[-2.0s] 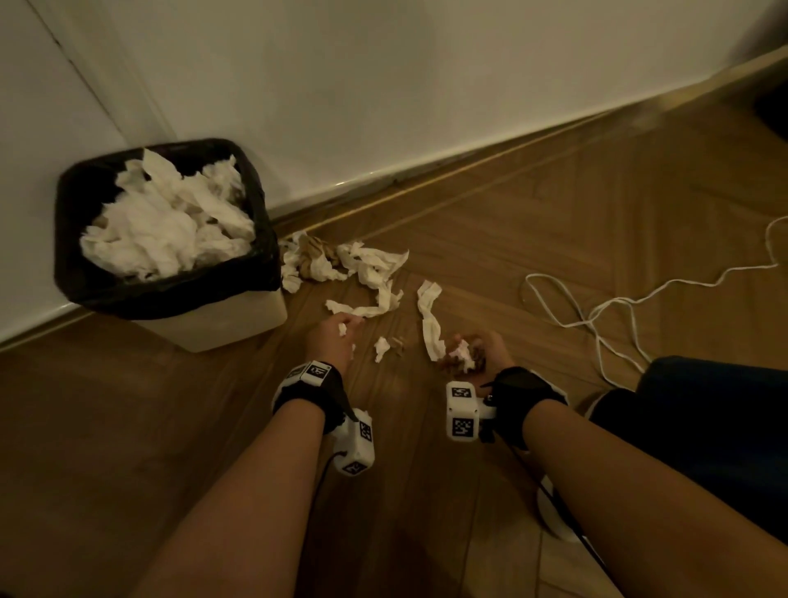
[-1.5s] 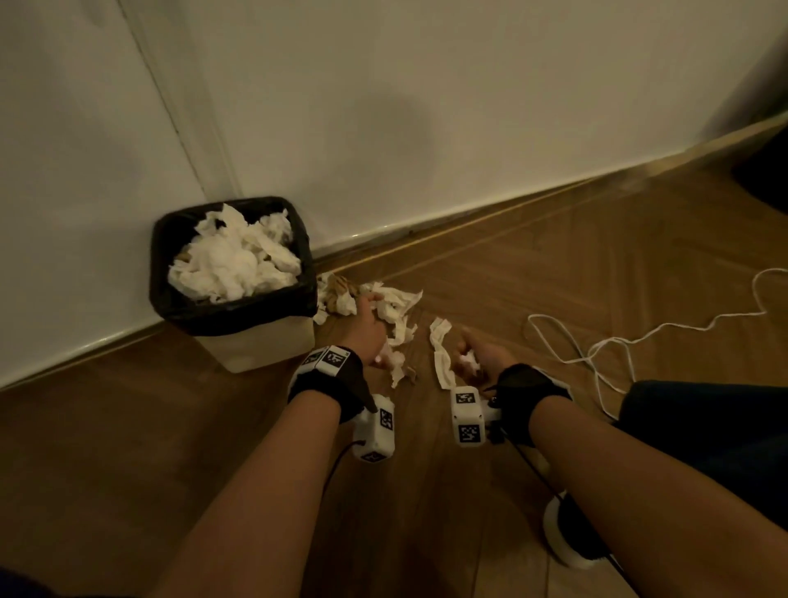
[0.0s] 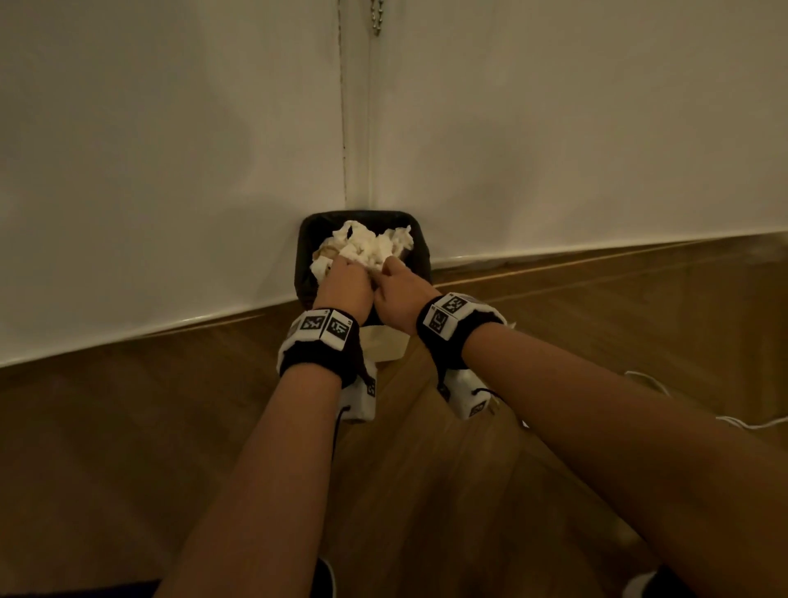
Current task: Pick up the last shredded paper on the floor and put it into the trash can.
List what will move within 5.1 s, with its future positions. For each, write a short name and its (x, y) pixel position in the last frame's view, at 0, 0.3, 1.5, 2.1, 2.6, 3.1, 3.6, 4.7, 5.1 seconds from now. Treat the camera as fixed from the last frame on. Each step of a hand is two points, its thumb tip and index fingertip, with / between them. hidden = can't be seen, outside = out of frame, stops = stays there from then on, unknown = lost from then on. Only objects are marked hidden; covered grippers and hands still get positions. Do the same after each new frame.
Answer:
twisted white tissue strip: (507, 352) (507, 352) (507, 352) (499, 354) (483, 355) (483, 353) (482, 351) (379, 252) (328, 204)
long white tissue strip: (520, 386) (520, 386) (520, 386) (520, 386) (511, 364) (502, 409) (507, 399) (422, 274) (381, 215)
left hand: (357, 268)/(361, 274) (380, 257)/(364, 252) (497, 409)/(497, 366) (460, 379)/(464, 359) (445, 379)/(454, 368) (443, 377)/(455, 376) (453, 367)/(456, 370) (397, 271)/(403, 260) (336, 218)/(334, 216)
right hand: (373, 286)/(375, 283) (370, 295)/(368, 269) (518, 417)/(526, 372) (499, 416)/(525, 367) (492, 411)/(479, 362) (504, 381)/(502, 382) (512, 379)/(511, 384) (455, 262)/(445, 259) (385, 203)/(384, 207)

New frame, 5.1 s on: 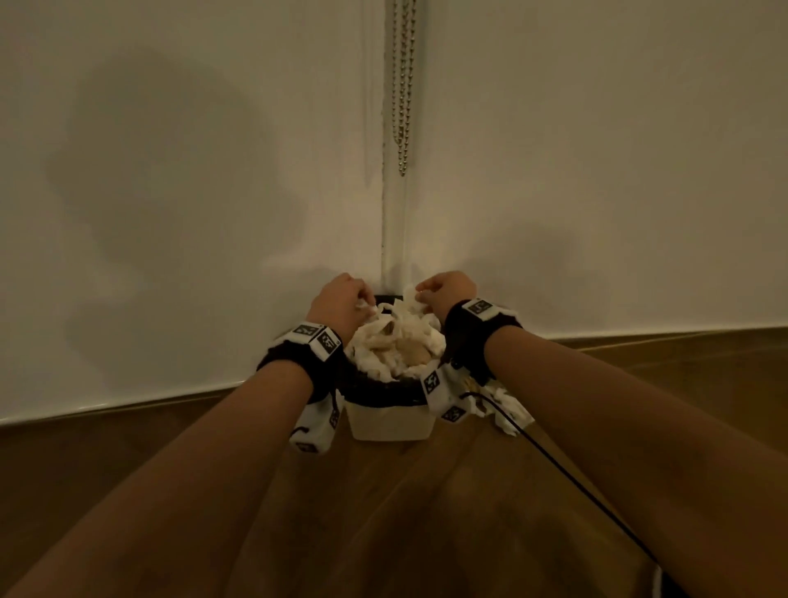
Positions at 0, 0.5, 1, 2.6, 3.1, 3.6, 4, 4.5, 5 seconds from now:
large crumpled white tissue: (510, 412) (510, 412) hidden (517, 416) (509, 444) (519, 450) (526, 450) (518, 460) (544, 458)
crumpled brown and white paper: (469, 392) (469, 392) (469, 392) hidden (476, 425) (472, 440) (470, 421) (468, 422) (468, 413)
left hand: (372, 306)/(370, 304) (379, 322)/(372, 334) (381, 292)/(387, 275) unknown
right hand: (416, 293)/(414, 296) (407, 326)/(413, 337) (471, 301)/(456, 300) (511, 445)/(507, 424) (512, 462)/(506, 444) (532, 441)/(529, 438) (538, 434)/(531, 443) (521, 441)/(518, 451) (550, 432)/(545, 451)

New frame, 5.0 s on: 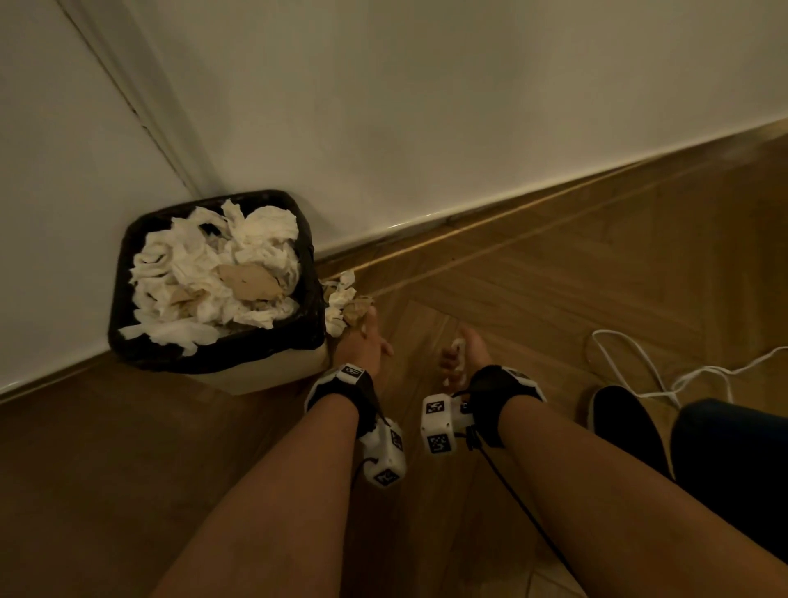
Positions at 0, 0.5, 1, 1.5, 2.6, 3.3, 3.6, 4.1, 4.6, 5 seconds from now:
large crumpled white tissue: (458, 358) (468, 332) (389, 304) (275, 263) hidden hidden hidden hidden hidden hidden
left hand: (368, 309)/(390, 354) (395, 328)/(410, 311) (270, 190)/(298, 251) (105, 261)/(142, 246) (201, 304)/(214, 312) (359, 291)/(368, 276) (371, 359)/(371, 340) (359, 299)/(336, 274) (372, 345)/(344, 320) (383, 361)/(345, 339)
right hand: (463, 327)/(456, 354) (464, 311)/(453, 313) (443, 186)/(448, 224) (275, 234)/(249, 244) (225, 328)/(248, 315) (408, 259)/(397, 244) (416, 319)/(403, 282) (382, 317)/(366, 273) (346, 320)/(321, 284) (343, 326)/(313, 292)

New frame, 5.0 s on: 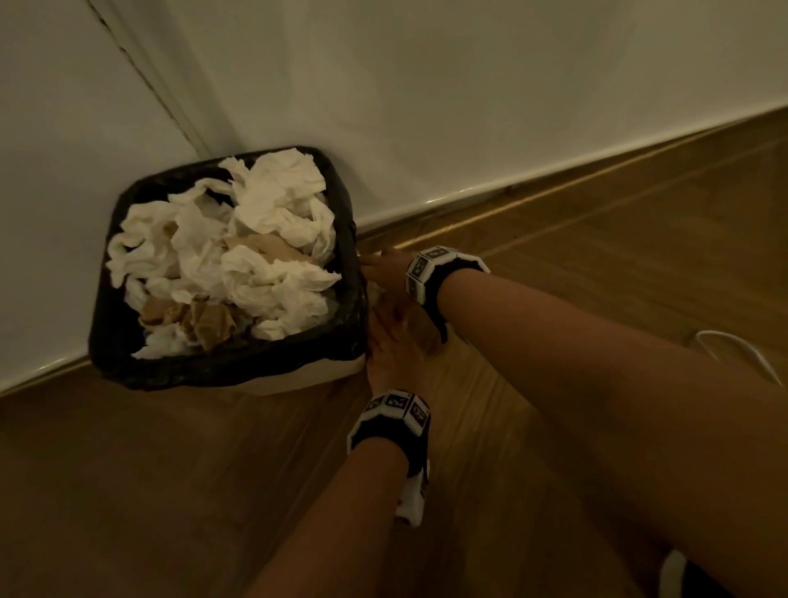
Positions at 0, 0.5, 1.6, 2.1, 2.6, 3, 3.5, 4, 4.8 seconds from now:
clump of white and brown paper shreds: (372, 281) (419, 318) hidden (442, 183) (267, 221) hidden hidden hidden hidden
small white paper wad: hidden hidden (445, 363) (445, 363) (445, 363) (445, 363) (445, 363) (445, 363) (418, 328)
small brown paper wad: hidden hidden hidden (434, 419) (434, 419) (434, 419) (434, 419) (434, 419) (438, 385)
left hand: (429, 358)/(384, 330) (394, 344)/(386, 331) (443, 387)/(452, 374) (194, 201)/(221, 142) (101, 273)/(150, 247) (194, 310)/(226, 295) (133, 274)/(117, 186) (438, 377)/(443, 363) (431, 393)/(435, 360)
right hand: (383, 316)/(348, 274) (432, 318)/(437, 313) (538, 312)/(518, 345) (416, 139)/(410, 142) (269, 206)/(255, 226) (224, 296)/(250, 243) (302, 171)/(283, 114) (526, 242)/(505, 226) (419, 339)/(407, 315)

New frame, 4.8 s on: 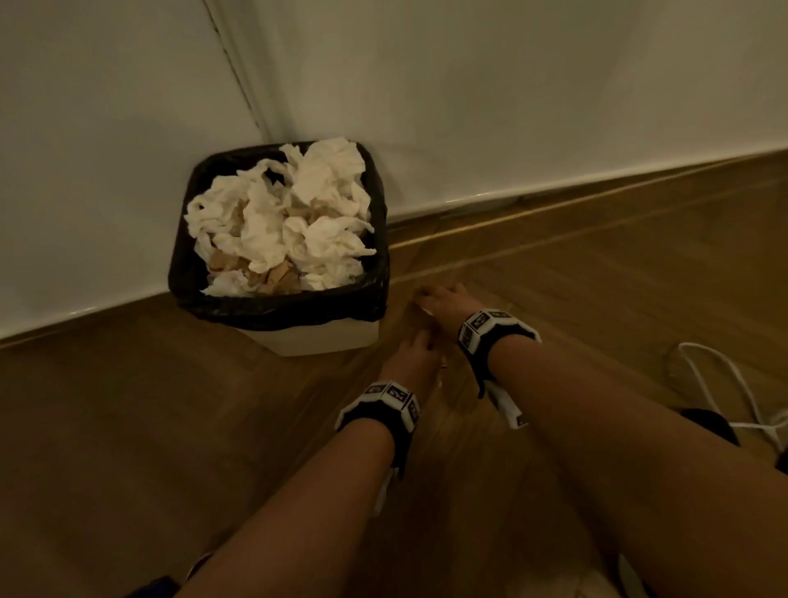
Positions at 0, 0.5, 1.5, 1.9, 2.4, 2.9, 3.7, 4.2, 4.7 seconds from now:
small white paper wad: (427, 311) (413, 288) (315, 127) (229, 170) (259, 168) hidden hidden hidden hidden
small brown paper wad: (440, 367) (398, 345) (126, 196) (142, 213) (209, 212) (231, 213) (231, 213) (231, 213) hidden
left hand: (433, 373)/(439, 345) (414, 348)/(415, 318) (180, 205)/(121, 153) (176, 221)/(153, 192) (234, 220)/(225, 211) (253, 249)/(238, 218) (275, 260)/(261, 239) (277, 252)/(255, 238) (266, 248)/(256, 250)
right hand: (427, 324)/(418, 303) (474, 302)/(460, 291) (323, 121)/(317, 121) (256, 155)/(252, 155) (297, 190)/(293, 180) (282, 252)/(310, 219) (302, 244)/(321, 204) (316, 240)/(324, 237) (312, 232)/(322, 234)

